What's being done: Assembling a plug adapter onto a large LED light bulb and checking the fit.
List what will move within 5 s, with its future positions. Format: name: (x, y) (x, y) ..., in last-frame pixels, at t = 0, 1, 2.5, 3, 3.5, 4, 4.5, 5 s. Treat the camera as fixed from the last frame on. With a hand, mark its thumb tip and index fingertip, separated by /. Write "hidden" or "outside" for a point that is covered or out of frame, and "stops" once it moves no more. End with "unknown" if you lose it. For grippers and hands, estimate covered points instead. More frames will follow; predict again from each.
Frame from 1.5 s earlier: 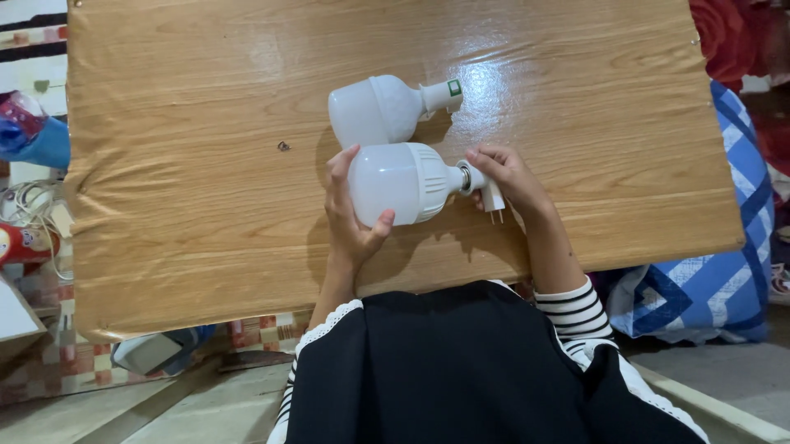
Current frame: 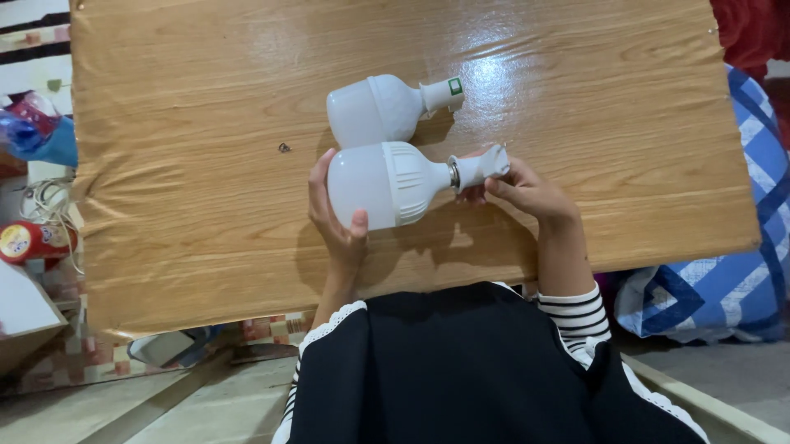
white two-pin plug adapter: (483, 166) (479, 187) (478, 183) (477, 177) (466, 169) (481, 185) (489, 177) (482, 189)
left hand: (360, 207)/(329, 154) (350, 215)/(332, 160) (352, 221)/(326, 162) (349, 217)/(324, 161) (337, 206)/(320, 160) (348, 220)/(325, 163) stops
right hand: (487, 185)/(466, 170) (492, 156)/(491, 169) (488, 175)/(480, 197) (499, 161)/(479, 171) (469, 201)/(473, 166) (479, 205)/(479, 171) (491, 195)/(490, 168) (477, 216)/(476, 172)

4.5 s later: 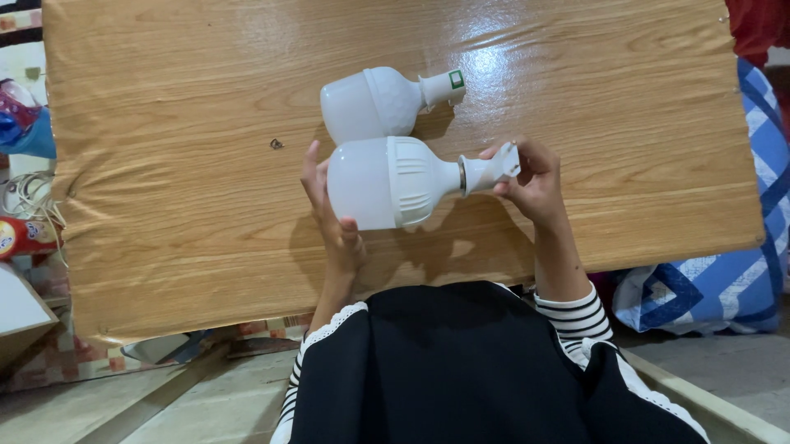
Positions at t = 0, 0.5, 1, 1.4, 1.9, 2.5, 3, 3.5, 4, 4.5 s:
white two-pin plug adapter: (492, 169) (486, 182) (484, 184) (489, 170) (490, 172) (491, 169) (488, 170) (491, 166) (482, 176) (486, 173)
left hand: (346, 220)/(323, 147) (344, 219)/(323, 150) (343, 220)/(319, 153) (364, 231)/(329, 153) (364, 223)/(340, 157) (376, 229)/(345, 155) (351, 212)/(338, 148) (369, 221)/(338, 150) (326, 202)/(338, 152) (336, 223)/(337, 157)
right hand: (494, 188)/(494, 160) (480, 210)/(480, 164) (478, 208)/(476, 168) (495, 176)/(480, 166) (494, 191)/(476, 161) (499, 175)/(476, 166) (491, 188)/(475, 158) (501, 173)/(475, 161) (479, 196)/(471, 159) (494, 192)/(470, 162)

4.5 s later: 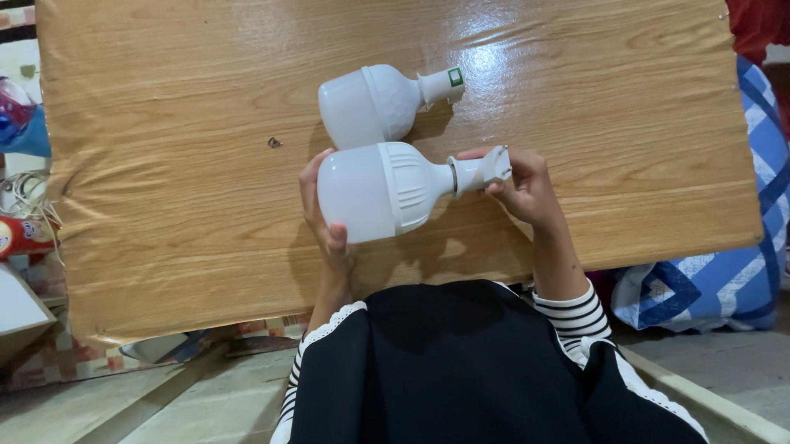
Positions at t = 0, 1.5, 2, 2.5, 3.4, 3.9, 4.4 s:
large white ribbed LED bulb: (380, 190) (379, 184) (410, 187) (409, 189) (408, 189) (396, 189) (386, 185)
white two-pin plug adapter: (483, 170) (480, 176) (499, 159) (493, 156) (496, 153) (486, 158) (476, 164)
left hand: (332, 223)/(333, 155) (351, 219)/(317, 148) (410, 239)/(355, 147) (408, 227)/(366, 155) (401, 243)/(346, 156) (393, 229)/(338, 156) (364, 207)/(333, 147)
right hand: (491, 189)/(467, 160) (485, 202)/(464, 159) (514, 138)/(484, 157) (497, 145)/(480, 157) (497, 144)/(475, 153) (485, 163)/(470, 151) (470, 175)/(465, 156)

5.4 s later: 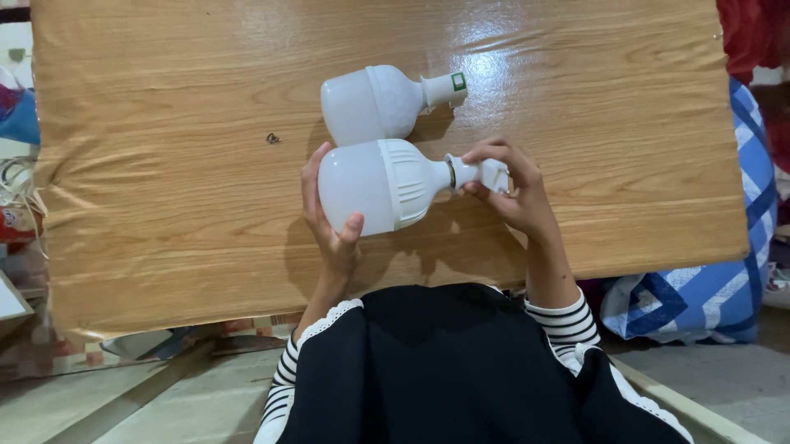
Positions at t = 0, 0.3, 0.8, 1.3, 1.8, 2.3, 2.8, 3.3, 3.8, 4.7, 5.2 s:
large white ribbed LED bulb: (380, 185) (391, 186) (401, 184) (385, 183) (395, 181) (392, 186) (381, 186) (395, 183) (387, 181) (407, 180) (390, 186)
white two-pin plug adapter: (480, 174) (495, 168) (502, 165) (488, 177) (498, 163) (497, 170) (486, 179) (495, 163) (491, 171) (506, 155) (497, 169)
left hand: (360, 214)/(326, 148) (360, 226)/(317, 153) (391, 229)/(338, 153) (361, 211)/(328, 147) (375, 224)/(322, 140) (374, 217)/(335, 146) (349, 213)/(325, 149) (380, 228)/(340, 149) (365, 208)/(323, 145) (390, 230)/(350, 146) (368, 236)/(311, 147)
right hand: (463, 185)/(468, 160) (483, 177)/(483, 155) (503, 169)/(486, 161) (472, 193)/(476, 168) (489, 170)/(481, 157) (488, 184)/(481, 163) (468, 195)/(469, 166) (488, 172)/(478, 158) (473, 185)/(474, 160) (505, 160)/(488, 148) (481, 179)/(479, 155)

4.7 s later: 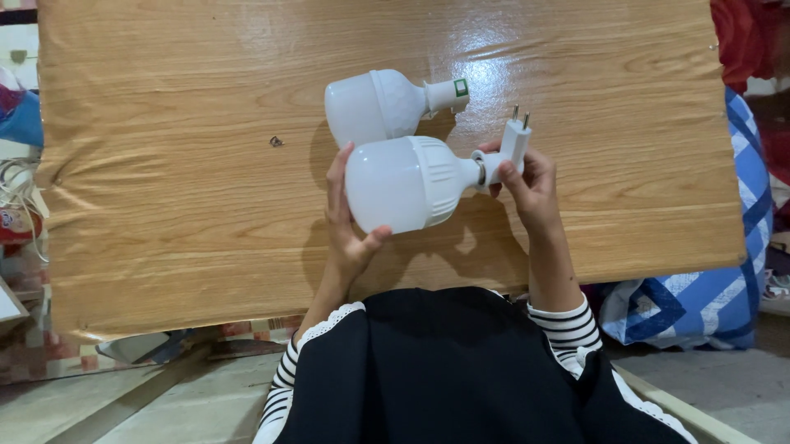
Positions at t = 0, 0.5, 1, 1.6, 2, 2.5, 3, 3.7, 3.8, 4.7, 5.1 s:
large white ribbed LED bulb: (407, 183) (391, 188) (393, 185) (394, 188) (394, 189) (379, 191) (387, 190) (391, 186) (392, 185) (382, 182) (382, 186)
white two-pin plug adapter: (504, 159) (496, 173) (499, 169) (498, 169) (499, 170) (481, 183) (487, 172) (492, 169) (494, 169) (482, 172) (484, 172)
left hand: (391, 231)/(351, 149) (369, 237)/(312, 149) (363, 236)/(330, 154) (373, 248)/(310, 162) (377, 232)/(333, 160) (322, 231)/(317, 156) (327, 231)/(310, 145) (353, 206)/(339, 148) (350, 209)/(334, 147) (343, 199)/(323, 151) (342, 211)/(320, 147)
right hand: (503, 164)/(486, 153) (480, 182)/(478, 159) (483, 179)/(482, 158) (486, 181)/(476, 163) (486, 184)/(479, 164) (465, 196)/(465, 169) (483, 174)/(473, 165) (480, 180)/(477, 159) (480, 180)/(478, 158) (466, 183)/(472, 155) (467, 182)/(472, 155)

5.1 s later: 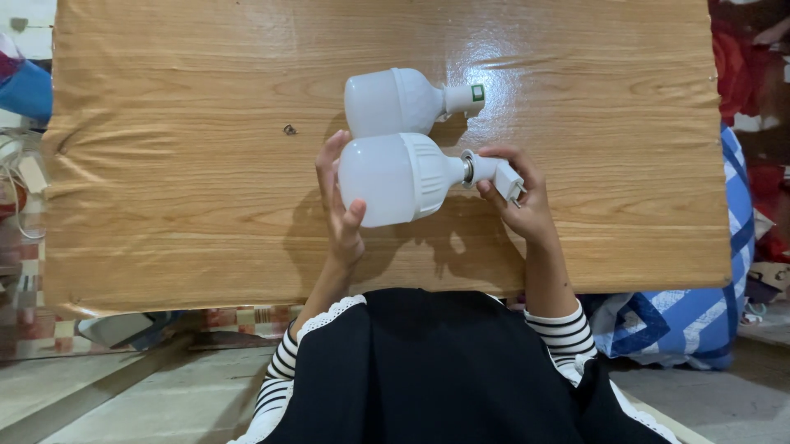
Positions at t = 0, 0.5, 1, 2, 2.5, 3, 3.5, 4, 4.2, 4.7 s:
left hand: (359, 198)/(339, 136) (356, 203)/(342, 134) (378, 208)/(343, 132) (368, 219)/(337, 132) (366, 207)/(336, 139) (346, 203)/(346, 136) (347, 211)/(349, 145) (358, 221)/(319, 132) (362, 220)/(329, 135) (366, 219)/(338, 143)
right hand: (477, 182)/(484, 156) (481, 180)/(487, 155) (483, 179)/(488, 155) (483, 184)/(486, 161) (481, 188)/(488, 162) (490, 183)/(491, 158) (490, 185)/(488, 164) (487, 185)/(486, 163) (484, 186)/(483, 165) (484, 190)/(481, 172)

